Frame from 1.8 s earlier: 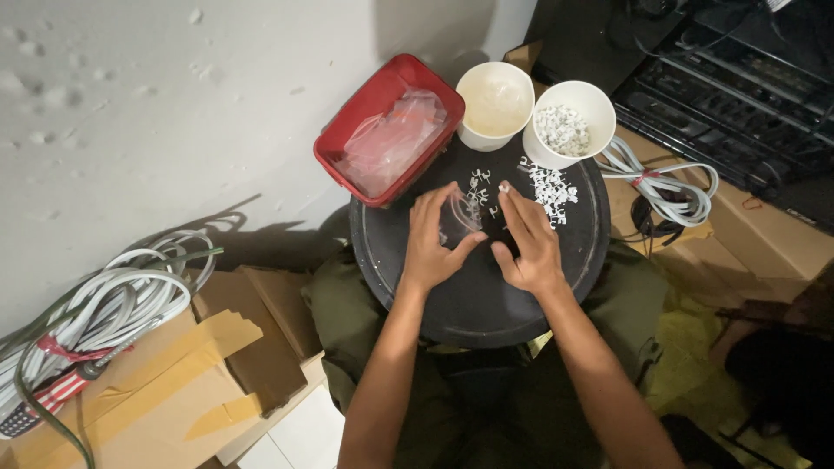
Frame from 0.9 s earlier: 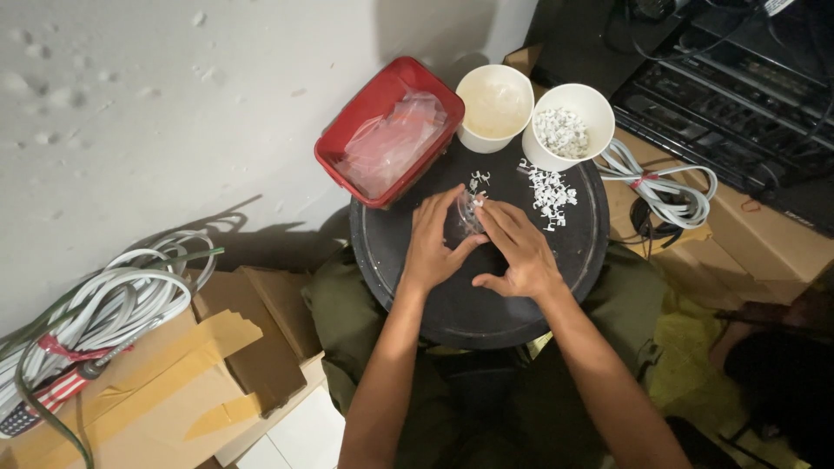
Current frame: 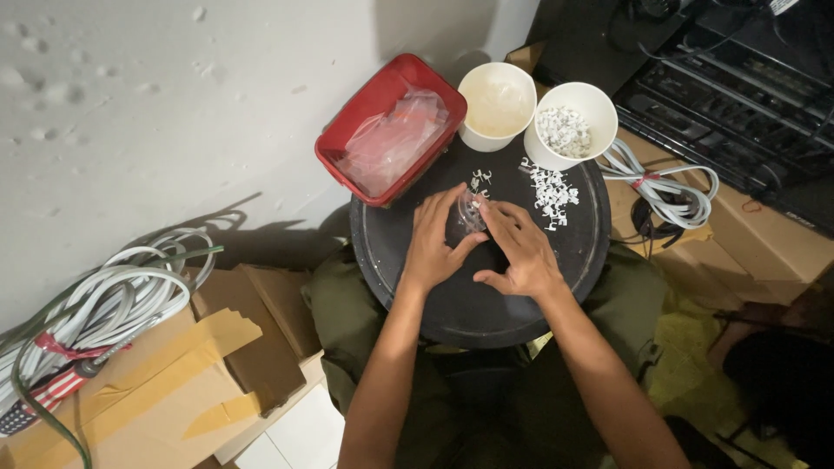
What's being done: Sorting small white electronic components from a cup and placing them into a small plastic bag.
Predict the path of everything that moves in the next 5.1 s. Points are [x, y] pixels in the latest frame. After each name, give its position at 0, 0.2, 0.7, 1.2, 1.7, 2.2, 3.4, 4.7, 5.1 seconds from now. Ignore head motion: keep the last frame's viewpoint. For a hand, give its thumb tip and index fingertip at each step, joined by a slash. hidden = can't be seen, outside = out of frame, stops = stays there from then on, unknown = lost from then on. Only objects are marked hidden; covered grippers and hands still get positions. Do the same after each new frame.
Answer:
small white plastic clip: [494, 211] [494, 211] [494, 211] [494, 211] [494, 213] [494, 214] [517, 183] [492, 192] [489, 194]
left hand: [488, 237]/[465, 185] [487, 235]/[465, 185] [488, 236]/[465, 186] [487, 233]/[462, 185] [476, 225]/[457, 182] [480, 224]/[461, 180] [493, 232]/[468, 181] stops
right hand: [466, 278]/[479, 202] [466, 277]/[480, 202] [472, 267]/[488, 195] [493, 222]/[500, 202] [494, 218]/[494, 204] [498, 213]/[496, 212] [493, 230]/[515, 186] [481, 241]/[490, 197] [481, 239]/[488, 198]

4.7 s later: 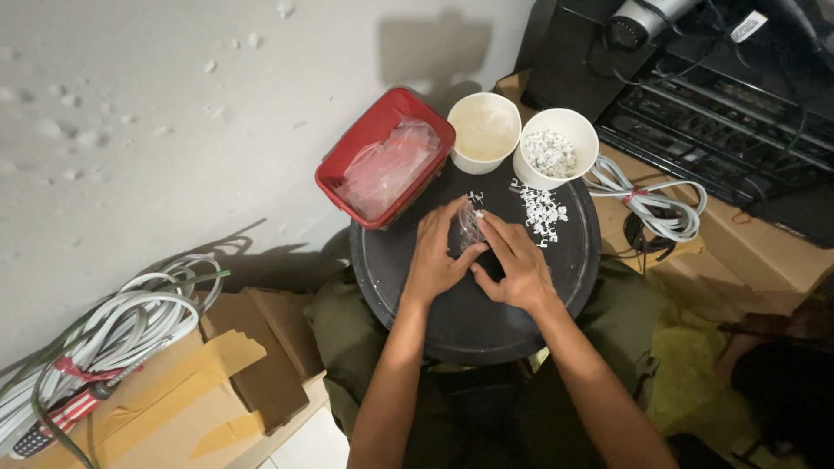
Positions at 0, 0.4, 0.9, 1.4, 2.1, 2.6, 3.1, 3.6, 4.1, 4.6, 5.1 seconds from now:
small clear plastic bag: [467, 227] [466, 228] [465, 228] [468, 227] [470, 228] [455, 226] [442, 224] stops
left hand: [488, 247]/[464, 197] [487, 247]/[465, 198] [487, 247]/[465, 198] [489, 247]/[466, 199] [487, 247]/[468, 200] [475, 238]/[455, 197] [453, 232]/[441, 197] stops
right hand: [472, 260]/[478, 219] [472, 259]/[477, 220] [473, 260]/[475, 223] [476, 258]/[478, 224] [480, 251]/[487, 221] [486, 244]/[488, 222] [473, 255]/[471, 247] [471, 252]/[470, 248] [483, 238]/[481, 234] [475, 245]/[475, 244] [480, 241]/[478, 228]

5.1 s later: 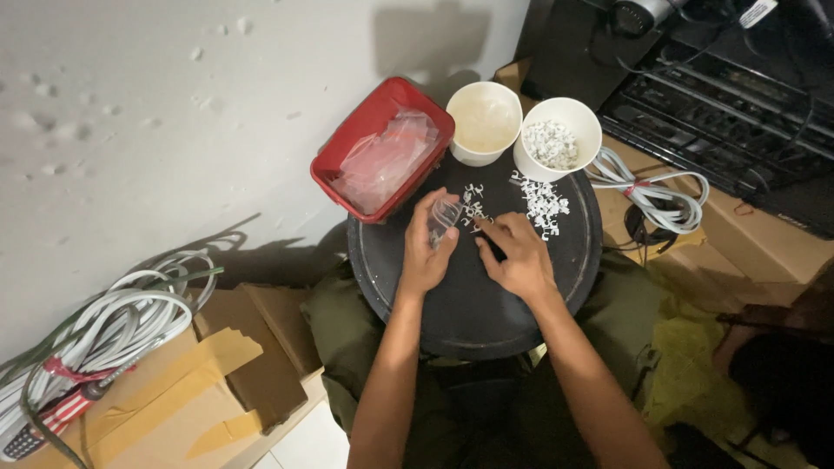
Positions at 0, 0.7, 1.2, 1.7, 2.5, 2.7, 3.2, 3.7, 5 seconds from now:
small clear plastic bag: [443, 218] [445, 219] [448, 221] [453, 223] [460, 224] [461, 225] [464, 225] [462, 225] [446, 220]
small white plastic clip: hidden [490, 222] [491, 219] [496, 218] [503, 196] [494, 201] [480, 208] hidden hidden
left hand: [457, 227]/[445, 191] [462, 229]/[447, 192] [464, 229]/[449, 193] [472, 235]/[456, 196] [480, 239]/[459, 195] [484, 241]/[461, 195] [485, 244]/[462, 197] [485, 242]/[463, 195] [459, 227]/[446, 190]
right hand: [479, 236]/[477, 222] [494, 227]/[493, 218] [498, 223]/[496, 227] [505, 222]/[500, 226] [485, 241]/[496, 202] [481, 251]/[489, 208] [475, 257]/[478, 217] [492, 241]/[489, 214] [502, 228]/[487, 227]

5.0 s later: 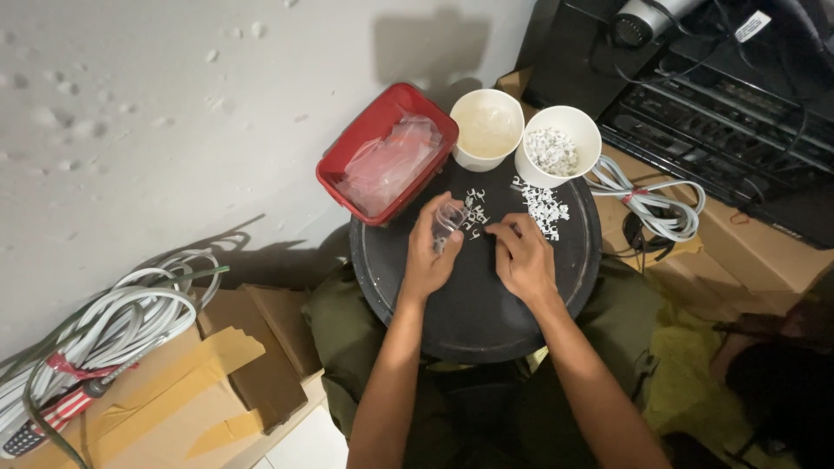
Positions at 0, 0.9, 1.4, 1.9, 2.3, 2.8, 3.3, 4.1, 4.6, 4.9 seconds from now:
small clear plastic bag: [448, 223] [452, 225] [456, 226] [459, 227] [462, 229] stops
small white plastic clip: hidden [491, 224] [488, 226] [489, 212] [500, 195] [498, 196] [491, 200] [476, 222] hidden hidden
left hand: [462, 231]/[449, 194] [468, 234]/[455, 197] [473, 235]/[458, 197] [480, 241]/[461, 200] [481, 243]/[464, 200] stops
right hand: [503, 232]/[488, 231] [493, 228]/[489, 224] [495, 230]/[489, 228] [488, 234]/[486, 212] [485, 240]/[498, 197] [477, 253]/[495, 203] [472, 264]/[489, 207] [467, 269]/[470, 225] [469, 265]/[483, 217] [472, 260]/[487, 216]

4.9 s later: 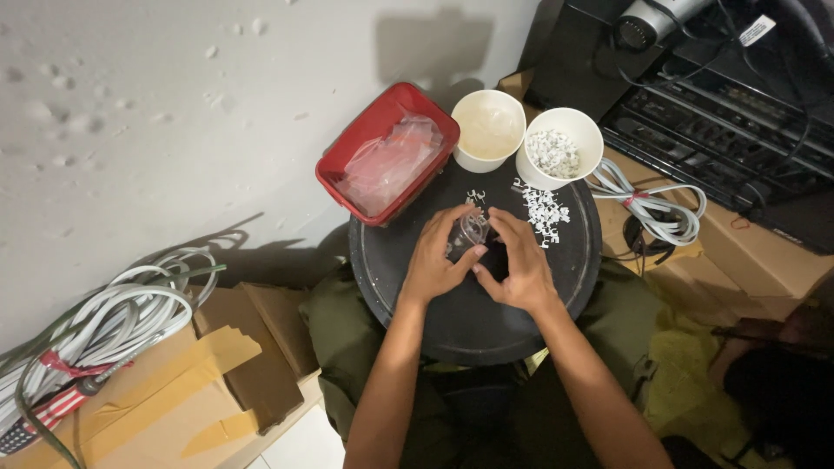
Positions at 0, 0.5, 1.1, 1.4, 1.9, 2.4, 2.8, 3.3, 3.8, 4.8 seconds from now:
small white plastic clip: hidden hidden [482, 233] [481, 233] [487, 223] [487, 227] [488, 230] [489, 216] [497, 209] [483, 212]
right hand: [474, 261]/[491, 217] [490, 237]/[484, 222] [486, 235]/[486, 229] [484, 236]/[482, 226] [494, 230]/[487, 229] [496, 232]/[487, 226] [494, 231]/[489, 228] [488, 239]/[488, 216] [481, 251]/[497, 208] [476, 253]/[485, 213]

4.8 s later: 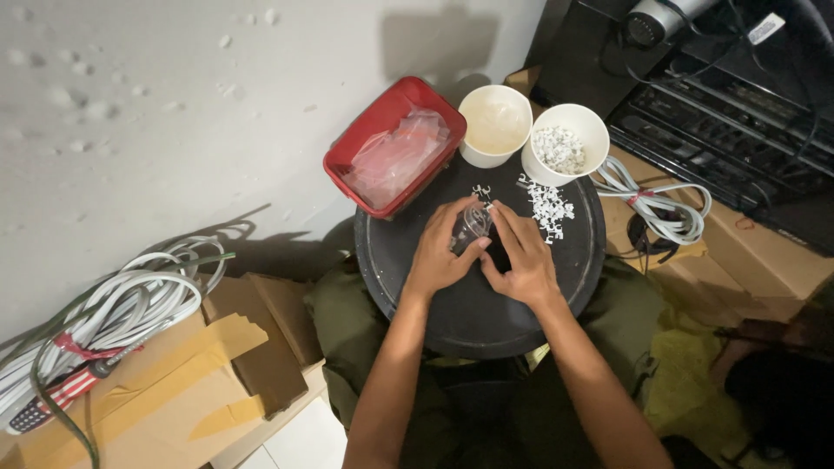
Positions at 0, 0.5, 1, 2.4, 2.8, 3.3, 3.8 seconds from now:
small white plastic clip: hidden hidden [490, 219] [487, 218] [488, 206] [491, 215] [502, 205]
right hand: [482, 247]/[492, 206] [481, 249]/[487, 210] [488, 238]/[492, 211] [493, 220]/[487, 215] [498, 212]/[486, 207] [498, 218]/[491, 215] [513, 206]/[501, 204]

